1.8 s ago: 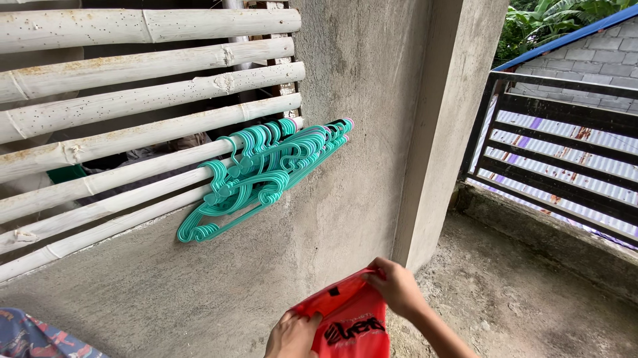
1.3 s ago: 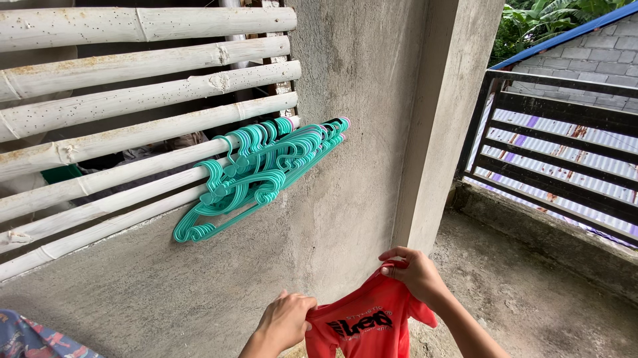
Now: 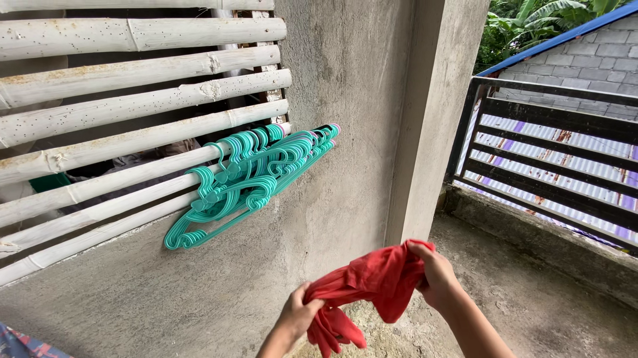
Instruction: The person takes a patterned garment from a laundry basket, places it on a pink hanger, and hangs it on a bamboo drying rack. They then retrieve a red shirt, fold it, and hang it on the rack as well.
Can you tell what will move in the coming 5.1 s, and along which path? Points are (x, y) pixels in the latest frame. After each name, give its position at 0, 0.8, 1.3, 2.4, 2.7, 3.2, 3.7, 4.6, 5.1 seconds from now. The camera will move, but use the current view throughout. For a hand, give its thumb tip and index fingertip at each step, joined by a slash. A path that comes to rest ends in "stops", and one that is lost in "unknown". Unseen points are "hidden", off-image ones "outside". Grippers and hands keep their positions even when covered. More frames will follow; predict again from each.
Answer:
red shirt with black print: (364, 288) (336, 275) (322, 273) (329, 276) (340, 290) (327, 288) (326, 323) (347, 306) (348, 296)
left hand: (329, 303)/(322, 291) (322, 251)/(311, 252) (308, 253)/(297, 248) (318, 264)/(330, 266) (343, 264)/(327, 267) (301, 261)/(310, 263) (347, 308)/(346, 311) (367, 280)/(363, 270) (360, 272)/(357, 261)
right hand: (408, 245)/(404, 251) (342, 290)/(350, 272) (351, 284)/(336, 261) (324, 271)/(333, 276) (354, 259)/(331, 272) (322, 279)/(330, 271) (315, 343)/(304, 343) (319, 344)/(317, 335) (316, 322)/(309, 311)

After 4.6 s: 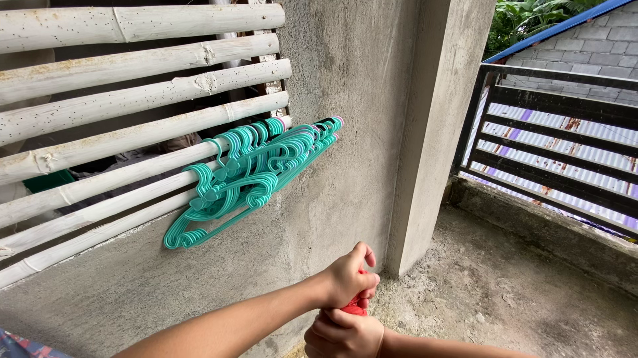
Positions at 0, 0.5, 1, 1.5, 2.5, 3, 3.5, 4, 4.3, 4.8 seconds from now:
red shirt with black print: (355, 304) (356, 294) (351, 300) (326, 277) (342, 281) (328, 309) (346, 305) (329, 300) (337, 306) (341, 309)
left hand: (376, 278)/(372, 267) (369, 269)/(365, 257) (362, 276)/(358, 265) (309, 260)/(319, 265) (333, 296)/(320, 281) (317, 272)/(323, 276) (316, 304)/(309, 299) (289, 272)/(315, 270) (303, 275)/(334, 272) (327, 320)/(317, 306)
right hand: (327, 343)/(324, 334) (324, 320)/(316, 308) (321, 326)/(316, 314) (325, 284)/(330, 258) (364, 239)/(352, 244) (351, 269)/(357, 273) (364, 262)/(356, 270) (371, 285)/(365, 287) (358, 284)/(366, 280) (363, 271)/(351, 281)

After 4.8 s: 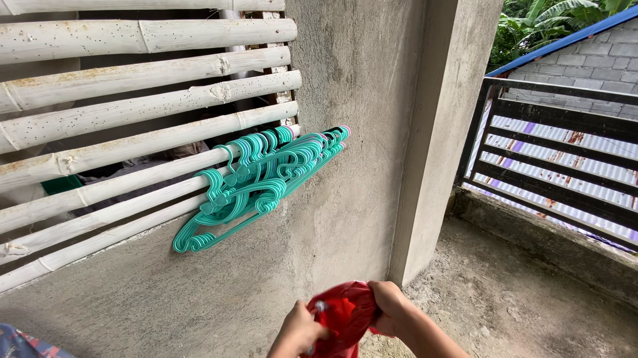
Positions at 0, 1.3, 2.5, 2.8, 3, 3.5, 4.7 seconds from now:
red shirt with black print: (342, 316) (335, 313) (357, 310) (325, 309) (314, 313) (331, 320) (325, 328)
left hand: (328, 327)/(318, 313) (291, 288)/(318, 279) (290, 301)/(312, 302) (308, 288)/(333, 283) (318, 290)/(330, 281) (315, 297)/(327, 287) (318, 294)/(325, 291)
right hand: (364, 278)/(352, 288) (365, 295)/(355, 303) (409, 263)/(408, 271) (366, 276)/(363, 299) (341, 290)/(344, 304) (340, 288)/(340, 314) (359, 288)/(359, 298)

